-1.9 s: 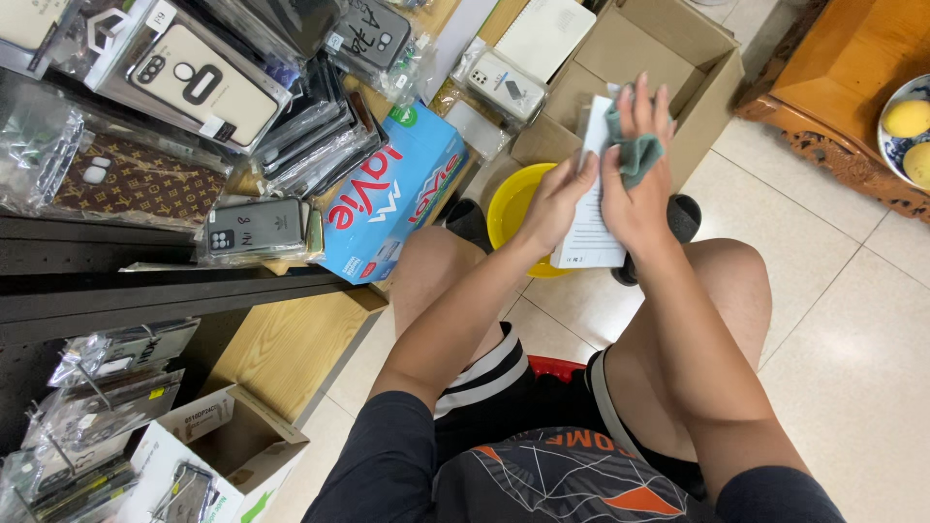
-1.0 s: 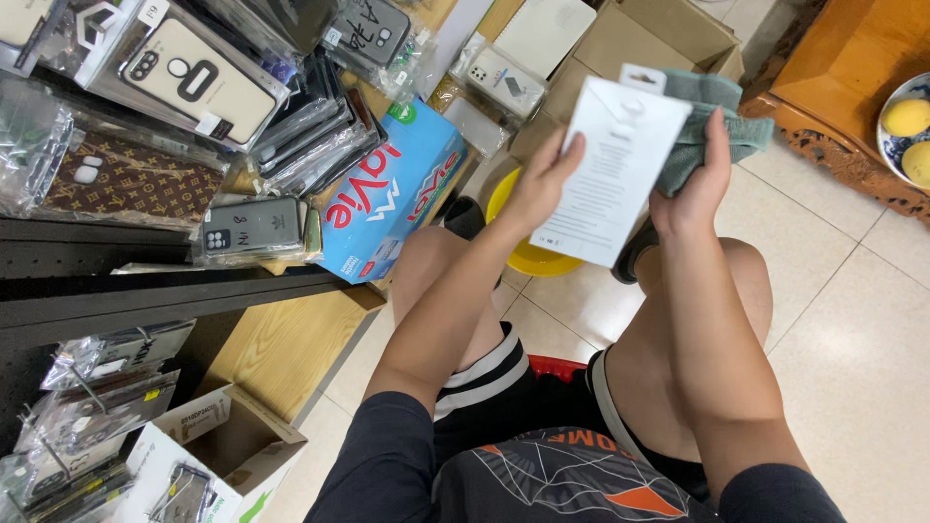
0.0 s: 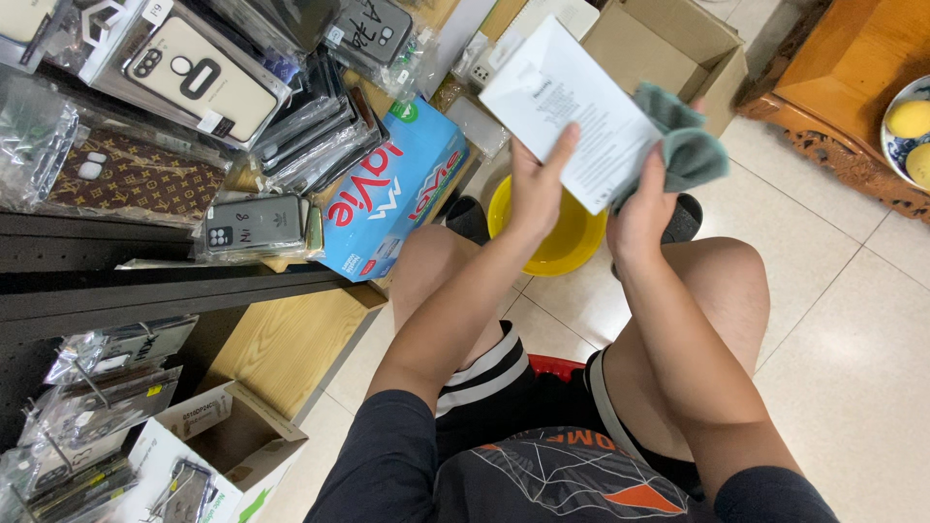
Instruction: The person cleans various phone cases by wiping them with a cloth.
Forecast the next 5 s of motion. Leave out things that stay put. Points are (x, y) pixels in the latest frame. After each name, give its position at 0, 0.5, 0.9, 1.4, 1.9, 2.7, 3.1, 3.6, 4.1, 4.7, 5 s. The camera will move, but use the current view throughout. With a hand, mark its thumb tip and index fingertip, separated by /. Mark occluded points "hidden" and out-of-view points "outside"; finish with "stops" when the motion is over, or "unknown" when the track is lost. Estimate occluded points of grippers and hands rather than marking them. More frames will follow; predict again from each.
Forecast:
black phone case in white retail box: (570, 116) (519, 84) (618, 129) (614, 148) (585, 128) (615, 154) (564, 153) (563, 154) (551, 150) (583, 198) (575, 205)
green cleaning cloth: (683, 145) (569, 193) (690, 131) (668, 133) (665, 154) (652, 146) (617, 166) (611, 174) (609, 174) (690, 130) (666, 146)
left hand: (558, 124)/(538, 95) (535, 107)/(489, 85) (597, 148)/(594, 103) (616, 168)/(633, 130) (586, 163)/(611, 108) (587, 192)/(625, 122) (592, 162)/(604, 104) (598, 183)/(599, 106) (580, 167)/(593, 106) (595, 155)/(594, 135) (599, 172)/(590, 155)
right hand: (646, 140)/(674, 101) (559, 186)/(563, 174) (716, 104)/(705, 109) (577, 183)/(630, 110) (620, 148)/(647, 111) (634, 143)/(665, 88) (578, 169)/(592, 131) (578, 169)/(595, 143) (583, 170)/(590, 149) (697, 106)/(711, 83) (618, 143)/(621, 148)

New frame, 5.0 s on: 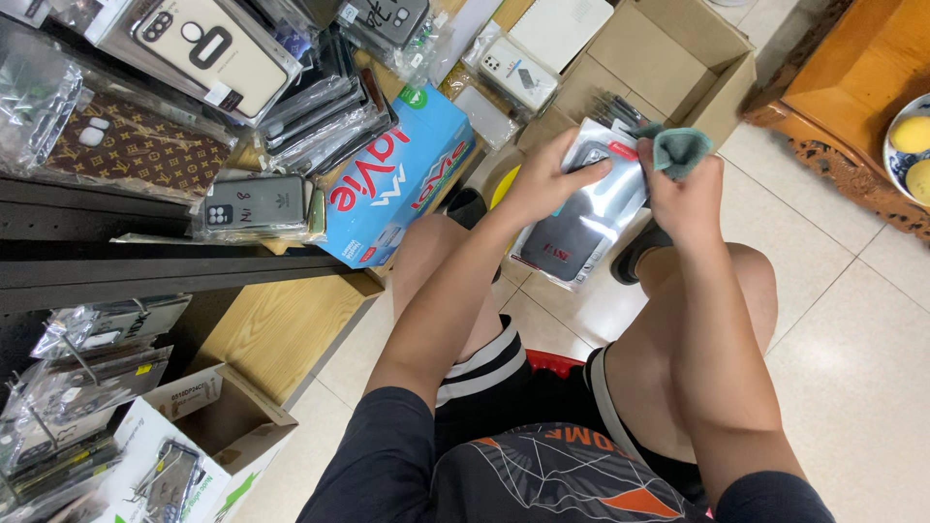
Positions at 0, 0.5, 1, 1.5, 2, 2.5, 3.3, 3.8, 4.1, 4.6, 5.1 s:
black phone case in white retail box: (584, 203) (597, 186) (551, 118) (584, 115) (638, 177) (607, 136) (584, 114) (654, 179) (620, 157) (565, 104) (614, 193)
green cleaning cloth: (679, 148) (676, 151) (616, 194) (588, 196) (730, 117) (590, 176) (570, 190) (753, 117) (701, 125) (591, 190) (661, 159)
left hand: (610, 171)/(602, 153) (612, 140)/(601, 131) (527, 94)/(482, 73) (577, 128)/(577, 90) (650, 186)/(660, 143) (587, 148)/(613, 139) (546, 128)/(581, 118) (631, 181)/(665, 146) (621, 152)/(611, 124) (563, 104)/(526, 59) (618, 161)/(649, 150)
right hand: (630, 142)/(633, 148) (670, 117)/(665, 111) (590, 173)/(613, 135) (578, 211)/(564, 156) (769, 103)/(735, 76) (571, 200)/(567, 133) (543, 218)/(546, 158) (802, 117)/(771, 68) (670, 119)/(722, 76) (594, 207)/(609, 128) (640, 159)/(660, 92)

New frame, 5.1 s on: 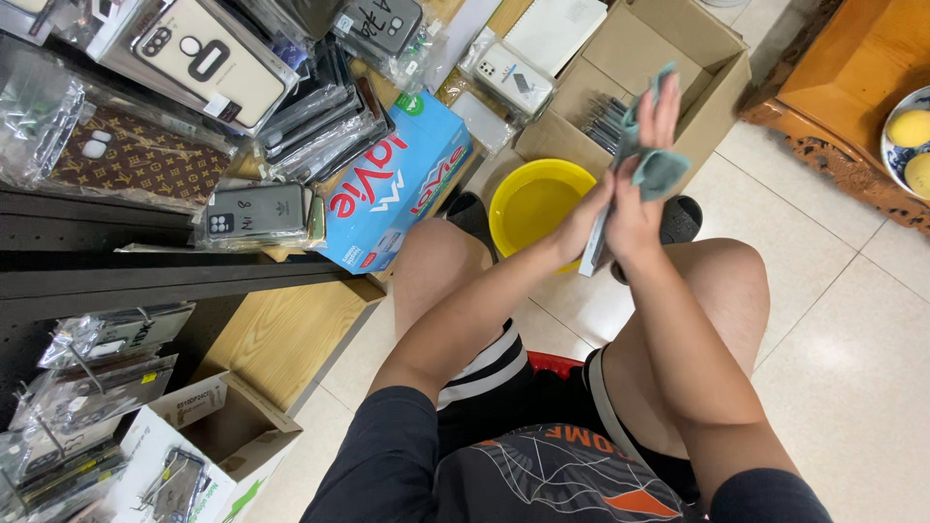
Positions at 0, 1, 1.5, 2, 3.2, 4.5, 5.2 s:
black phone case in white retail box: (610, 192) (600, 189) (553, 134) (576, 129) (577, 134) (630, 183) (521, 97)
green cleaning cloth: (654, 157) (649, 153) (595, 167) (681, 143) (630, 157) (701, 131) (633, 169)
left hand: (614, 160)/(645, 148) (600, 174)/(643, 167) (543, 132)/(572, 111) (547, 112)/(542, 93) (574, 125)/(565, 83) (630, 185)/(645, 157) (492, 84)/(486, 54)
right hand: (634, 157)/(651, 91) (623, 168)/(637, 103) (589, 183)/(572, 131) (735, 125)/(672, 111) (640, 138)/(621, 113) (699, 130)/(695, 73) (666, 142)/(586, 139)

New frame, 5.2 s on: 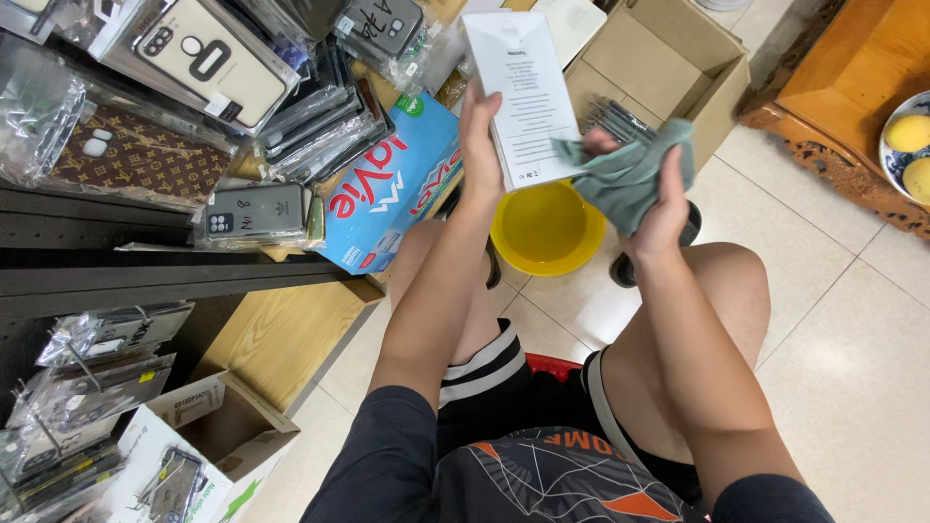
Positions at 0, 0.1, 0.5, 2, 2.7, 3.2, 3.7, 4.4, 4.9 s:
black phone case in white retail box: (523, 102) (556, 113) (621, 179) (580, 74) (494, 111) (488, 129) stops
green cleaning cloth: (635, 174) (667, 151) (722, 130) (614, 171) (522, 174) (523, 186) (561, 121) (573, 121) (627, 192)
clear phone case in plastic sleeve: (501, 73) (501, 73) (501, 73) (501, 73) (501, 73) (501, 73) (494, 67) (518, 32) (547, 98)
left hand: (495, 89)/(489, 59) (525, 109)/(517, 80) (626, 175)/(616, 155) (578, 112)/(513, 101) (646, 162)/(614, 117) (653, 167)/(633, 125) (647, 159)/(632, 125) (617, 114)/(604, 88) (556, 89)/(555, 75)
right hand: (668, 148)/(588, 144) (724, 129)/(659, 107) (684, 101)/(682, 82) (613, 121)/(629, 115) (520, 148)/(519, 145) (504, 167)/(531, 175) (534, 93)/(573, 118) (572, 90)/(586, 113) (635, 143)/(625, 149)

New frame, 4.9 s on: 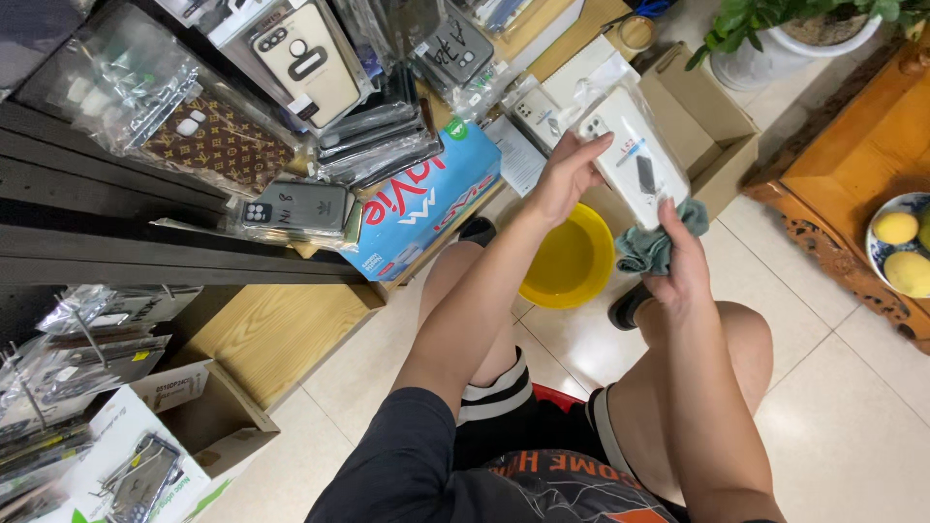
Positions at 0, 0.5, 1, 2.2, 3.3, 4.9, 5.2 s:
green cleaning cloth: (654, 241) (718, 232) (634, 227) (613, 231) (641, 229) (670, 227) (653, 235)
clear phone case in plastic sleeve: (634, 153) (615, 185) hidden hidden hidden (630, 208) (636, 199)
left hand: (607, 137)/(604, 123) (613, 168)/(614, 116) (623, 231)/(654, 198) (627, 252)/(639, 215) (624, 257)/(628, 253) (633, 194)/(631, 141) (626, 183)/(621, 140)
right hand: (670, 198)/(656, 201) (736, 215)/(723, 216) (624, 228)/(630, 189) (604, 239)/(592, 205) (644, 226)/(625, 218) (696, 203)/(677, 198) (669, 221)/(670, 207)

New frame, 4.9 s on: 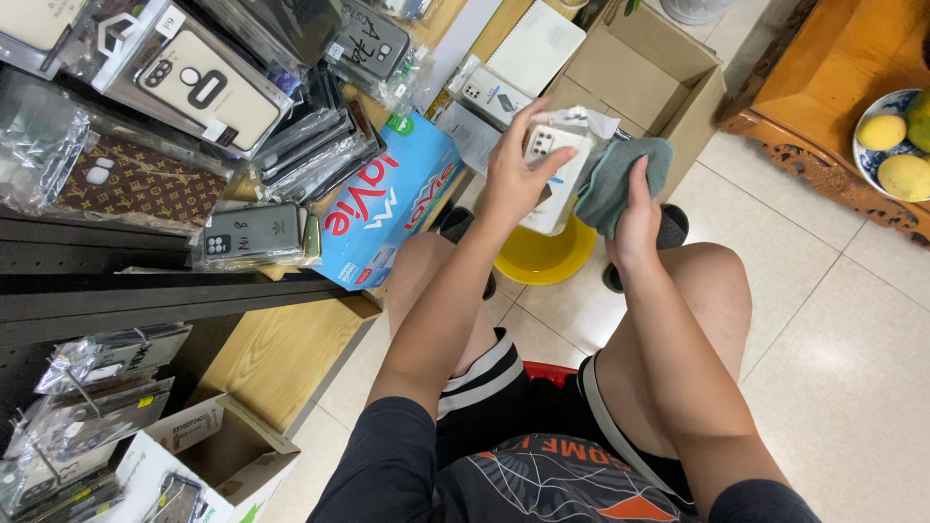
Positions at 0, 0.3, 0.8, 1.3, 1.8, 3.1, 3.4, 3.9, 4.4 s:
green cleaning cloth: (622, 182) (607, 193) (632, 180) (577, 202) (648, 168) (643, 178) (627, 184) (598, 174) (554, 193)
clear phone case in plastic sleeve: (552, 171) (563, 160) (561, 176) (585, 192) (609, 208) (544, 165) (584, 184) (588, 151) (520, 156)
left hand: (572, 156)/(558, 103) (566, 146)/(552, 104) (583, 180)/(577, 113) (527, 222)/(598, 162) (598, 222)/(621, 206) (505, 122)/(563, 113) (597, 155)/(603, 126) (622, 168)/(621, 142) (507, 152)/(511, 143)
right hand: (638, 152)/(627, 151) (617, 176)/(620, 162) (651, 158)/(659, 150) (623, 190)/(593, 156) (645, 168)/(614, 146) (667, 151)/(641, 155) (655, 170)/(638, 150) (602, 183)/(609, 139) (552, 209)/(548, 182)

